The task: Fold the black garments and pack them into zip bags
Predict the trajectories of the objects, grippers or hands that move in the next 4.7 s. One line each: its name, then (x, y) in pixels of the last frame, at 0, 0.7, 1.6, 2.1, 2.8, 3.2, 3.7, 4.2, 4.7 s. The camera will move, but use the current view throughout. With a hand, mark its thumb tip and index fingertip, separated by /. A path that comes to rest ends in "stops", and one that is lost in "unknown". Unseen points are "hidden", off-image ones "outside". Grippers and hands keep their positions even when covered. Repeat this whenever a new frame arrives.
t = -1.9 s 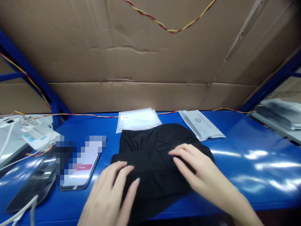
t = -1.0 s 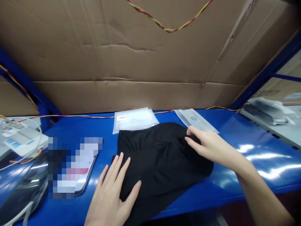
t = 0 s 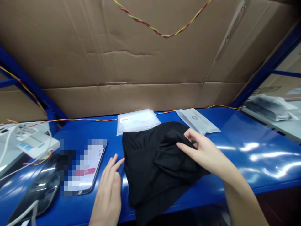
black fabric garment: (162, 171) (154, 174) (160, 160) (164, 153) (161, 152) (162, 145) (165, 145) (164, 146) (163, 148)
frosted zip bag with barcode sticker: (138, 122) (138, 122) (139, 120) (150, 120) (158, 125) stops
left hand: (117, 174)/(123, 159) (133, 177)/(133, 160) (132, 130)/(133, 134) (137, 129)/(144, 129) (147, 143)/(166, 132) (152, 145)/(156, 141) (159, 145)/(159, 140) (161, 159)/(160, 140) (162, 161)/(159, 139)
right hand: (180, 143)/(188, 144) (164, 159)/(161, 163) unknown

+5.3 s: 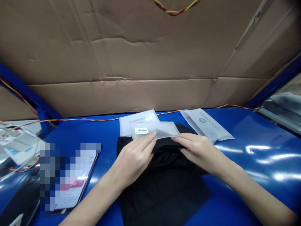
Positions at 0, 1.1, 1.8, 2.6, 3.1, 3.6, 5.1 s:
black fabric garment: (165, 153) (158, 145) (160, 143) (155, 146) (151, 146) (144, 142) hidden
frosted zip bag with barcode sticker: (155, 131) (147, 132) (158, 143) (156, 144) (152, 143) (144, 139) (179, 116)
left hand: (153, 151)/(158, 140) (144, 148)/(153, 147) unknown
right hand: (183, 144)/(172, 143) (169, 150)/(162, 137) (181, 147)/(175, 143) (165, 165)/(164, 142) (170, 162)/(166, 145) (174, 152)/(165, 150) (206, 122)/(195, 115)

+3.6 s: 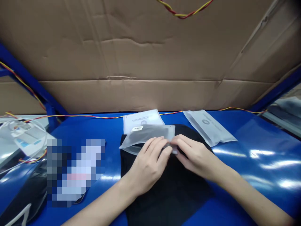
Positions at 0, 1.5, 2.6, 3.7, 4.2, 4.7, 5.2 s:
black fabric garment: (168, 187) (168, 187) (163, 176) (161, 197) (161, 189) (164, 193) (166, 196)
frosted zip bag with barcode sticker: (148, 137) (183, 116) (232, 126) stops
left hand: (165, 156)/(172, 149) (138, 128)/(137, 121) (121, 139)/(124, 138) outside/(98, 220) (131, 205)/(130, 176) (105, 200)/(123, 184) (123, 213)/(135, 193)
right hand: (178, 150)/(169, 148) (210, 122)/(200, 114) (189, 134)/(182, 132) (230, 217)/(226, 215) (184, 177)/(175, 158) (208, 155)/(208, 155) (198, 162)/(195, 160)

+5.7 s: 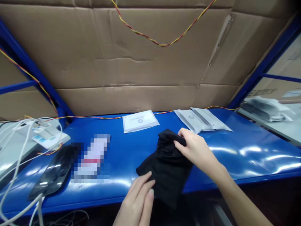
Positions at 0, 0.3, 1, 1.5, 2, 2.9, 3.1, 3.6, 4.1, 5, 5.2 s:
black fabric garment: (167, 166) (165, 160) (167, 165) (165, 160) (164, 154) (162, 145) (160, 143) (158, 140) (157, 141) (153, 142) (154, 142)
frosted zip bag with logo: (140, 121) (140, 121) (140, 121) (141, 120) (157, 126) (157, 125) (156, 125) (153, 123) (152, 124) stops
left hand: (150, 192)/(156, 179) (161, 195)/(167, 184) (156, 164)/(154, 154) (133, 130)/(135, 130) (146, 136)/(150, 138) (154, 138)/(157, 132) (153, 139)/(156, 133) (157, 146)/(156, 133) (153, 151)/(154, 133) (144, 151)/(148, 135) (144, 149)/(148, 136)
right hand: (177, 141)/(180, 143) (172, 171)/(166, 177) (172, 157)/(167, 153) (162, 150)/(163, 147) unknown

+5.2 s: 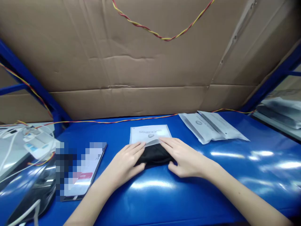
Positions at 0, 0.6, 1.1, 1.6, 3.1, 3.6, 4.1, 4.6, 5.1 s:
frosted zip bag with logo: (151, 134) (153, 134) (153, 135) (152, 137) (150, 139) (150, 146) (149, 151) (149, 156) (149, 161)
left hand: (144, 162)/(149, 147) (146, 164)/(149, 145) (147, 160)/(149, 145) (144, 156)/(149, 149) (138, 158)/(149, 150) (139, 157)/(143, 160) (140, 158)/(132, 161) (137, 168)/(133, 186) (141, 174)/(134, 191)
right hand: (172, 161)/(158, 142) (167, 150)/(160, 142) (167, 156)/(160, 140) (166, 154)/(163, 151) (172, 153)/(162, 144) (172, 151)/(168, 153) (163, 158)/(163, 150) (160, 155)/(158, 155) (145, 187)/(147, 188)

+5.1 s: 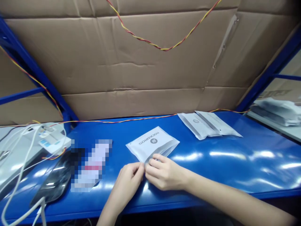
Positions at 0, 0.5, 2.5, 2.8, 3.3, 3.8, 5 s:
frosted zip bag with barcode sticker: (217, 124) (217, 124) hidden (181, 121) (153, 152) (171, 185) (148, 169)
frosted zip bag with logo: (152, 144) (146, 146) (177, 128) stops
left hand: (145, 164)/(138, 178) (131, 162)/(124, 176) (136, 162)/(131, 173) (142, 138)/(139, 146) (141, 132)/(138, 130) (161, 140)/(159, 134) (141, 134)/(138, 132)
right hand: (148, 173)/(150, 176) (173, 144)/(174, 147) unknown

